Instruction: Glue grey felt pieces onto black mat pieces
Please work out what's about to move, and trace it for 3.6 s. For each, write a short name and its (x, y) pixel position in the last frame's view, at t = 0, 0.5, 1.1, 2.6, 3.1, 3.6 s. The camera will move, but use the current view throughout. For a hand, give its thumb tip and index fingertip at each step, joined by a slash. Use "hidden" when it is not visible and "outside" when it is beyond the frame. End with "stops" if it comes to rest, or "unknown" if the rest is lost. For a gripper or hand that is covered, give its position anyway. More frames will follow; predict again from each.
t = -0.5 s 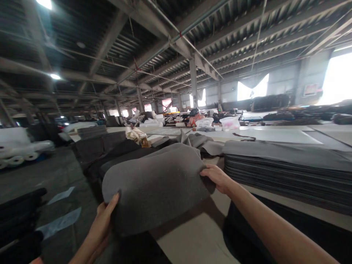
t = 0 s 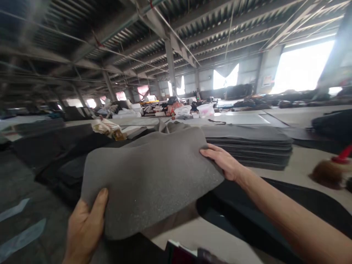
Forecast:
grey felt piece: (151, 180) (242, 191) (247, 206) (277, 217) (280, 221) (271, 219)
left hand: (106, 188)/(105, 188) (200, 181)/(196, 179) (208, 186)/(202, 189) (207, 184)/(205, 189) (208, 189)/(205, 190) (200, 181)/(198, 173)
right hand: (201, 155)/(198, 150) (349, 202)/(348, 207) outside unknown

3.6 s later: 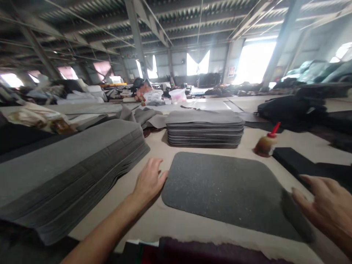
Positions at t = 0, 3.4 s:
grey felt piece: (225, 189) (208, 108)
right hand: (290, 189)/(295, 176) (270, 107)/(263, 116)

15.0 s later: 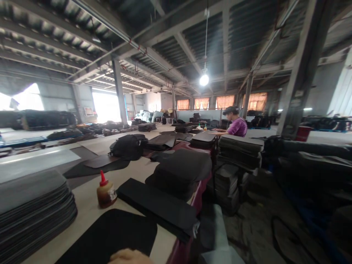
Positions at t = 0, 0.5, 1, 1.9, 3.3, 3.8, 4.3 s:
glue bottle with red nozzle: (106, 193) (106, 193) (106, 193) (106, 193) (104, 193) outside hidden

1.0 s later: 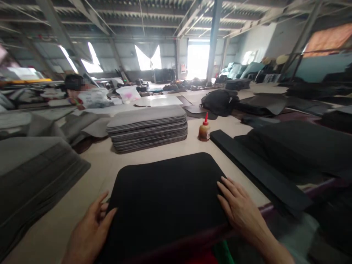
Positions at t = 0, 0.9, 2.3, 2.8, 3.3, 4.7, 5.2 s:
black mat piece: (168, 202) (168, 194) (164, 195) stops
glue bottle with red nozzle: (205, 131) (205, 131) (205, 128) (175, 157) (161, 179) (121, 218) (128, 215)
left hand: (114, 206)/(106, 194) (123, 209)/(121, 194) unknown
right hand: (220, 195)/(216, 183) (218, 181)/(214, 172) (200, 130)/(205, 129) (178, 170)/(174, 158) (166, 196)/(167, 178) (126, 204)/(127, 200) (128, 202)/(130, 200)

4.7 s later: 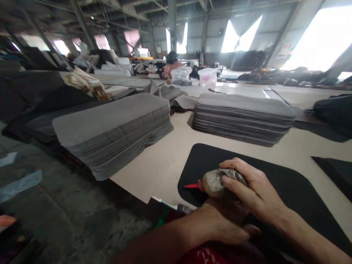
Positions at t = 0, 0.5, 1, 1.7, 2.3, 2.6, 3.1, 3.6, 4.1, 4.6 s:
glue bottle with red nozzle: (220, 183) (219, 184) (220, 183) (219, 187) (215, 170) (217, 152) (230, 141) (325, 163) outside outside
left hand: (265, 231)/(253, 206) (265, 233)/(254, 203) (267, 235)/(259, 199) (264, 234)/(258, 206) (265, 232)/(264, 200) (269, 236)/(257, 203) (268, 237)/(259, 203) (261, 230)/(256, 203) (261, 231)/(256, 203) (253, 225)/(252, 200)
right hand: (225, 176)/(220, 172) (221, 174)/(217, 172) (221, 192)/(217, 162) (218, 187)/(220, 178) (216, 172)/(219, 164) (217, 153)/(221, 148) (225, 143)/(234, 139) (308, 161)/(321, 162) (346, 173)/outside outside

